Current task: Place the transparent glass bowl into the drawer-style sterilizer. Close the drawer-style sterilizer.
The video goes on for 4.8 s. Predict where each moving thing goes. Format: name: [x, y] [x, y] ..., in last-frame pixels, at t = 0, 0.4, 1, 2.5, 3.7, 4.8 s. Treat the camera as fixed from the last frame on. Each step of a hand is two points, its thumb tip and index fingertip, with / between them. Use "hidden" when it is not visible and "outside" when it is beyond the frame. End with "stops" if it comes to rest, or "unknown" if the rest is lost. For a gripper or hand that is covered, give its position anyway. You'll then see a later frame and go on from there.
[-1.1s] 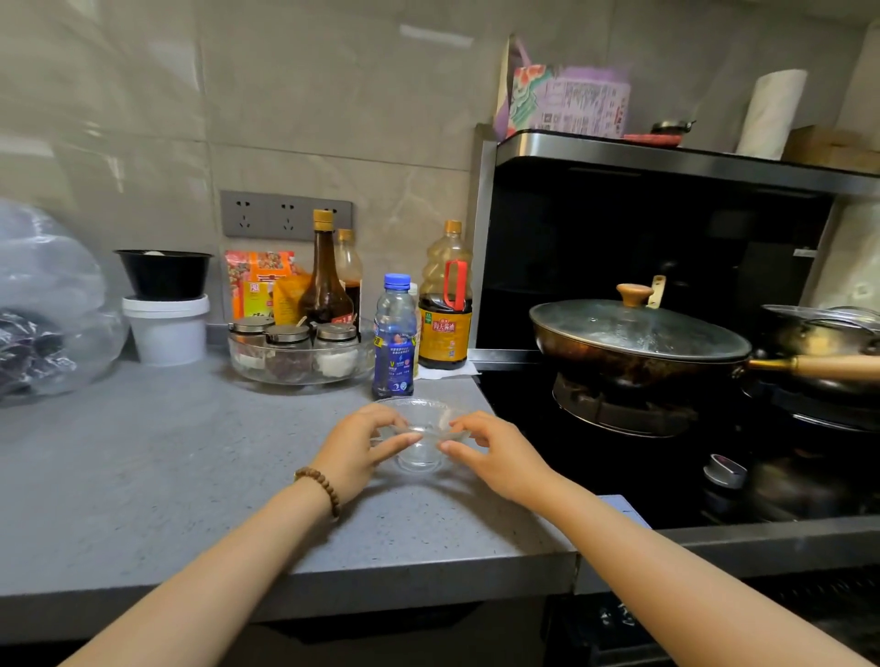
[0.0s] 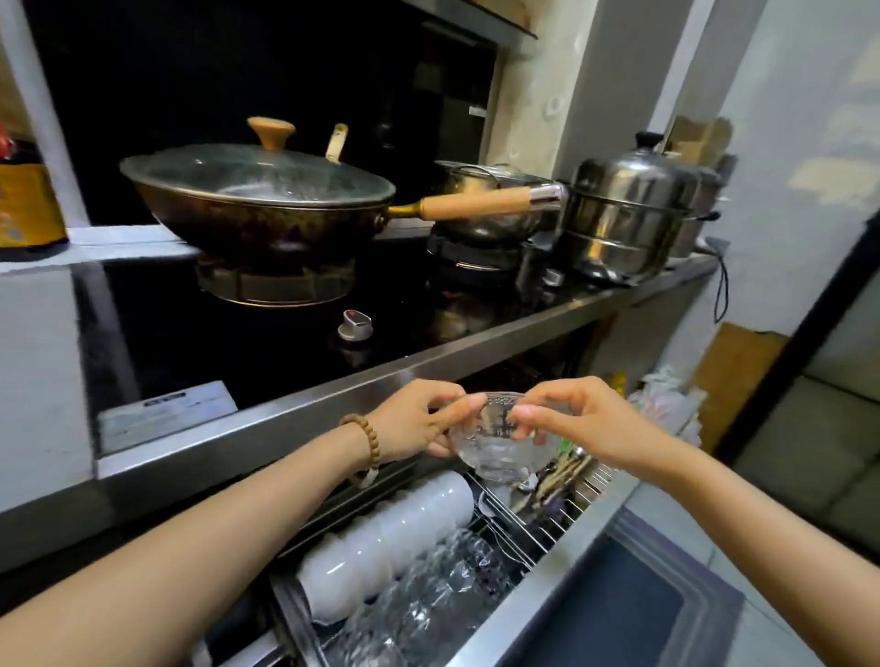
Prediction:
transparent glass bowl: [499, 437] [515, 478] [516, 516] [504, 540] [492, 580] hidden
sterilizer drawer with steel dish rack: [461, 557] [461, 557] [461, 557] [461, 557] [488, 562] [440, 478]
left hand: [483, 397]/[469, 429] [479, 458]/[474, 437] [466, 562]/[430, 502] [466, 566]/[428, 502] [388, 459]/[366, 368] [366, 463]/[339, 367]
right hand: [511, 412]/[507, 426] [510, 447]/[510, 461] [511, 487]/[518, 498] [489, 519]/[494, 530] [456, 584]/[551, 526] [373, 477]/[429, 419]

